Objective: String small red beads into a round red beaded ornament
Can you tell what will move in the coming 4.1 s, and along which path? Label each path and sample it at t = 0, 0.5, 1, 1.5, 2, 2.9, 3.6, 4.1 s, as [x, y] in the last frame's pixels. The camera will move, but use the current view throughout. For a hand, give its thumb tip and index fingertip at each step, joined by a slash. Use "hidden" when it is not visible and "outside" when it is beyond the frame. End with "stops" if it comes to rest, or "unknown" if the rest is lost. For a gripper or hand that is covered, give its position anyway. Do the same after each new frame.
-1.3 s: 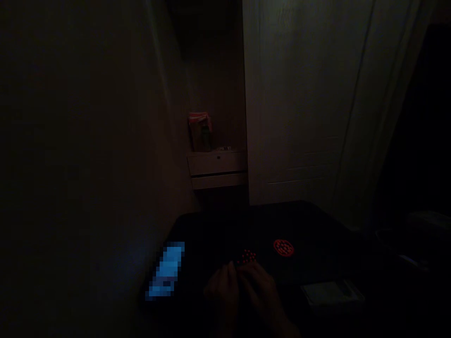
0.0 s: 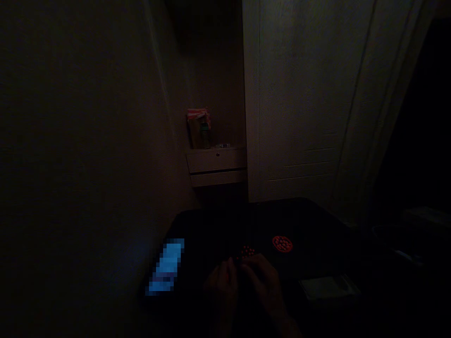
right hand: [244, 264]/[242, 265] [262, 244]/[259, 240] [266, 244]/[260, 250] [259, 245]/[259, 250] [258, 249]/[255, 249] [248, 257]/[247, 258] [249, 259]/[248, 262] [254, 257]/[250, 257]

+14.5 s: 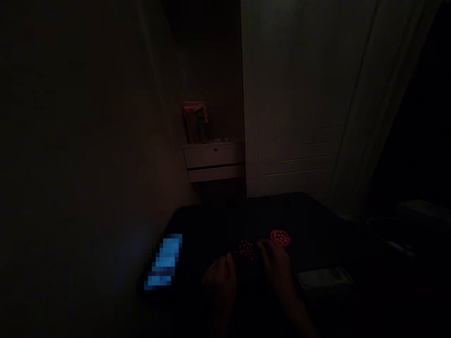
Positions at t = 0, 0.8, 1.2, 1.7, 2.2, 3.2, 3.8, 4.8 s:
partly made red beaded ornament: [227, 264] [227, 264] [228, 265] [228, 265] [228, 265] [227, 265] [217, 271] [216, 252]
left hand: [228, 255]/[230, 266] [228, 255]/[230, 266] [228, 255]/[230, 266] [229, 255]/[230, 267] [228, 254]/[230, 266] [228, 255]/[230, 266] [220, 256]/[226, 266] [224, 240]/[225, 250]
right hand: [261, 244]/[258, 244] [260, 246]/[253, 246] [259, 247]/[253, 245] [260, 248]/[252, 247] [260, 253]/[251, 248] [247, 285]/[251, 308] unknown

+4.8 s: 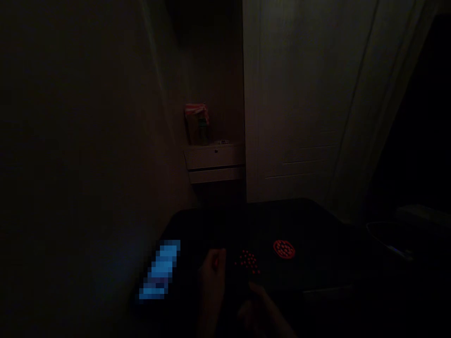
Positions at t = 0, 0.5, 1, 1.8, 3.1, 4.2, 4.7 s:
partly made red beaded ornament: [216, 262] [227, 256] [231, 256] [232, 258] [234, 259] [225, 263] [219, 262]
left hand: [224, 249]/[225, 259] [230, 247]/[233, 252] [230, 247]/[233, 247] [234, 251]/[237, 261] [235, 253]/[233, 267] [223, 247]/[228, 263] [216, 249]/[221, 265]
right hand: [245, 284]/[244, 316] [237, 251]/[231, 244] [237, 259]/[228, 250] [237, 258]/[231, 255] [239, 258]/[233, 259] [249, 245]/[248, 248] [273, 237]/[270, 247]

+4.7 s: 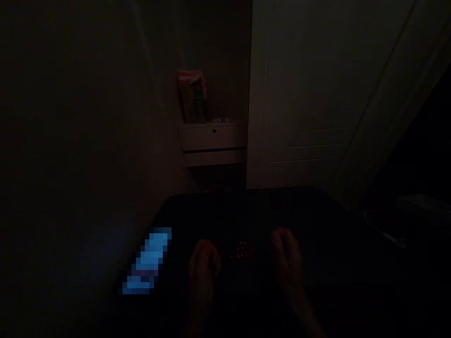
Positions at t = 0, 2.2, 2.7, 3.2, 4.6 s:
partly made red beaded ornament: [211, 256] hidden [203, 243] [203, 243] [205, 253]

